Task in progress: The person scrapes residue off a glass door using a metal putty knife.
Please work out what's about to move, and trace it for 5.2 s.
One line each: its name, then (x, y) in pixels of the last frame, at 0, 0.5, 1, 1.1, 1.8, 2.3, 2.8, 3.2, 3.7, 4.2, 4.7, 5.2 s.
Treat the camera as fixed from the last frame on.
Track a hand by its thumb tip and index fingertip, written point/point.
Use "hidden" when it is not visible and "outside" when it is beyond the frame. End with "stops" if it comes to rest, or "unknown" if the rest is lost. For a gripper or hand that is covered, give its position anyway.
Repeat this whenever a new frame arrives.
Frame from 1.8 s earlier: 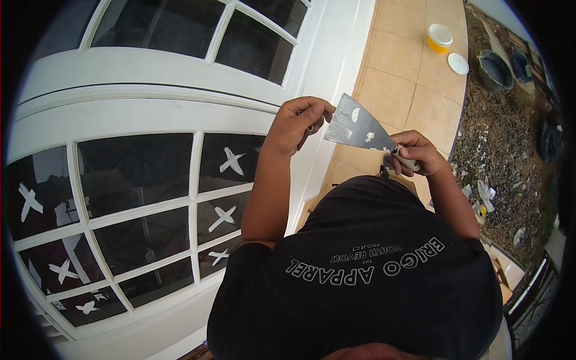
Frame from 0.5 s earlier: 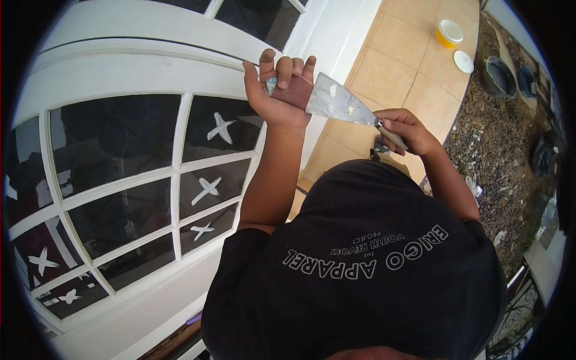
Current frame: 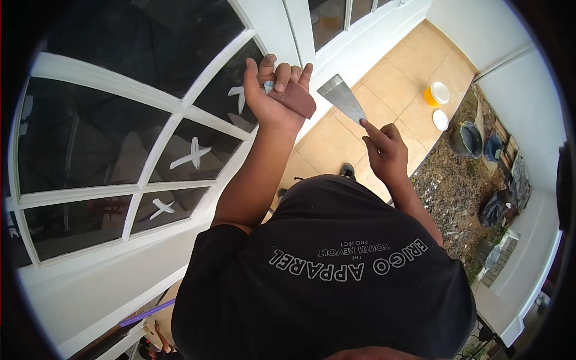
metal putty knife: (353, 109) (327, 3) hidden hidden hidden hidden hidden hidden hidden hidden hidden hidden
reddish-brown sandpaper piece: (292, 98) (117, 72) hidden hidden hidden hidden hidden hidden hidden hidden hidden hidden
left hand: (245, 61)/(272, 61) (101, 84)/(73, 78) unknown
right hand: (367, 139)/(363, 121) (358, 81)/(355, 28) unknown

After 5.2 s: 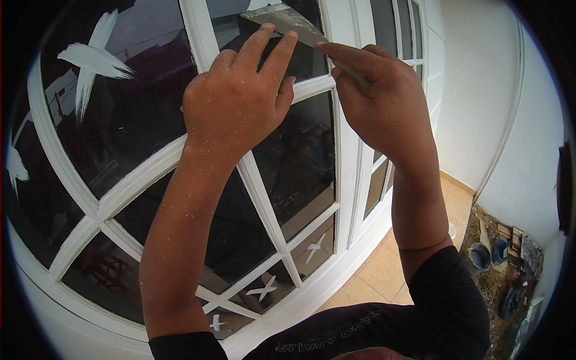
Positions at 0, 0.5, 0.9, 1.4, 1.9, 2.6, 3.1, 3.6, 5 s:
metal putty knife: (308, 32) (308, 32) (313, 37) (309, 32) (311, 36) (317, 40) (317, 39) (316, 37) (316, 32)

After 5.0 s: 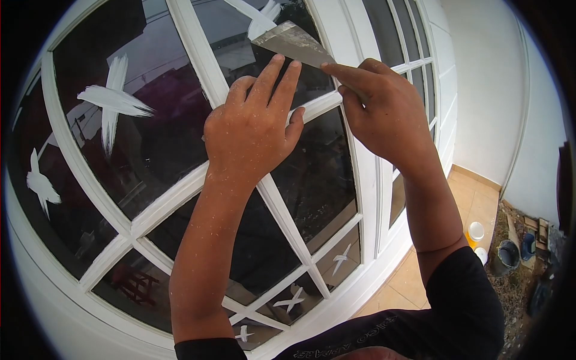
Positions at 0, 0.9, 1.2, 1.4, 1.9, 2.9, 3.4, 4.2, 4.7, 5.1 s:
metal putty knife: (312, 54) (334, 119) (361, 136) (373, 121) (314, 75) (313, 69) (309, 61) (306, 55) (312, 60) (311, 58)
reddish-brown sandpaper piece: hidden hidden (239, 111) (251, 114) hidden hidden hidden hidden hidden hidden
left hand: (293, 106)/(296, 66) (280, 95)/(278, 75) (288, 106)/(292, 93) (287, 99)/(296, 83) (283, 106)/(294, 77) (278, 112)/(301, 72) stops
right hand: (352, 86)/(332, 70) (374, 150)/(360, 129) (399, 169)/(384, 150) (398, 164)/(390, 143) (342, 115)/(326, 94) (343, 101)/(327, 83) (341, 96)/(327, 81) (336, 91)/(322, 75) (343, 97)/(330, 81) (338, 91)/(324, 76)

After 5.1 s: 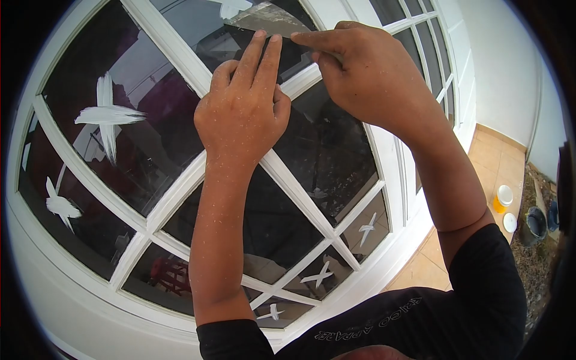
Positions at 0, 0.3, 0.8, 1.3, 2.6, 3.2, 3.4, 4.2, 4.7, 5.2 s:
metal putty knife: (286, 24) (283, 19) (292, 21) (297, 24) (283, 21) (463, 197) (472, 206) (458, 221) (450, 227) (443, 234)
reddish-brown sandpaper piece: hidden hidden hidden hidden hidden hidden hidden (411, 249) (420, 228) (397, 242)
left hand: (265, 86)/(277, 40) (265, 86)/(277, 39) (266, 86)/(277, 39) (267, 86)/(277, 38) (264, 86)/(273, 40) (244, 74)/(230, 42) (257, 55)/(242, 28) (398, 220)/(405, 228) (413, 201)/(412, 203) (392, 221)/(399, 233)
right hand: (322, 52)/(306, 40) (321, 47)/(302, 33) (335, 53)/(319, 42) (338, 53)/(319, 40) (322, 44)/(303, 33) (465, 221)/(465, 205) (472, 228)/(473, 214) (472, 232)/(468, 219) (463, 237)/(457, 226) (455, 244)/(452, 231)

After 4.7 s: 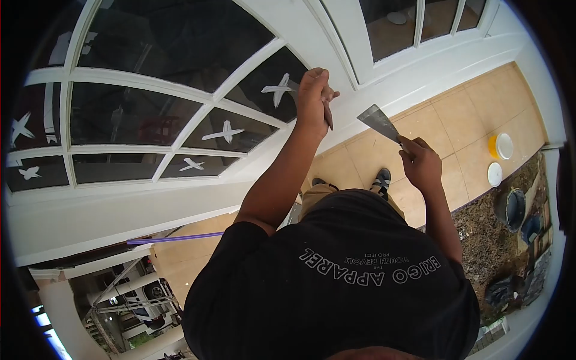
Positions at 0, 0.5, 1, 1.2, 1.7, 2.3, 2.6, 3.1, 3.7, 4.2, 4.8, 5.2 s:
metal putty knife: (390, 130) (369, 135) (340, 139) (361, 143) (378, 147) (398, 129) (361, 122) (319, 131) (316, 70) (323, 72) hidden hidden
reddish-brown sandpaper piece: (328, 113) (291, 119) (278, 132) (270, 133) (270, 154) (270, 172) (270, 181) (253, 164) (251, 155) (284, 138) hidden hidden
left hand: (325, 73)/(327, 76) (289, 91)/(299, 108) (256, 96)/(273, 108) (251, 100)/(267, 107) (333, 148)/(329, 132) (278, 138)/(286, 147) (252, 152)/(269, 154) (263, 164)/(264, 163) (228, 130)/(241, 139) (271, 115)/(274, 108) (67, 62)/(49, 59) unknown
right hand: (403, 154)/(400, 136) (382, 158)/(383, 139) (362, 159)/(349, 143) (384, 157)/(373, 142) (393, 161)/(391, 155) (404, 142)/(407, 134) (374, 139)/(376, 126) (327, 157)/(331, 144) (324, 106)/(327, 86) (330, 104)/(323, 88) unknown

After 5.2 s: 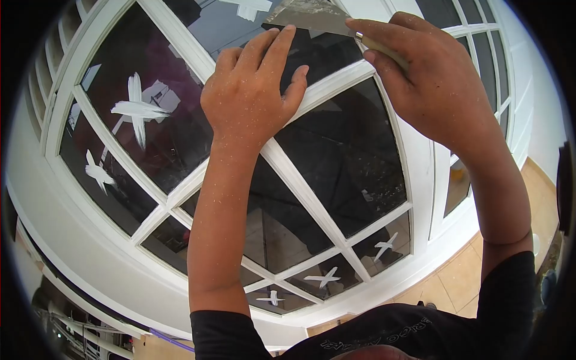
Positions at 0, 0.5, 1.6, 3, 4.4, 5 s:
metal putty knife: (331, 18) (330, 8) (325, 10) (330, 4) outside outside
left hand: (300, 65)/(292, 28) (306, 52)/(294, 14) (303, 56)/(287, 10) (308, 55)/(289, 10) stops
right hand: (376, 49)/(356, 28) (385, 43)/(372, 27) (398, 40)/(376, 29) (423, 55)/(410, 62) (406, 9)/(381, 9) (417, 20)/(391, 23)

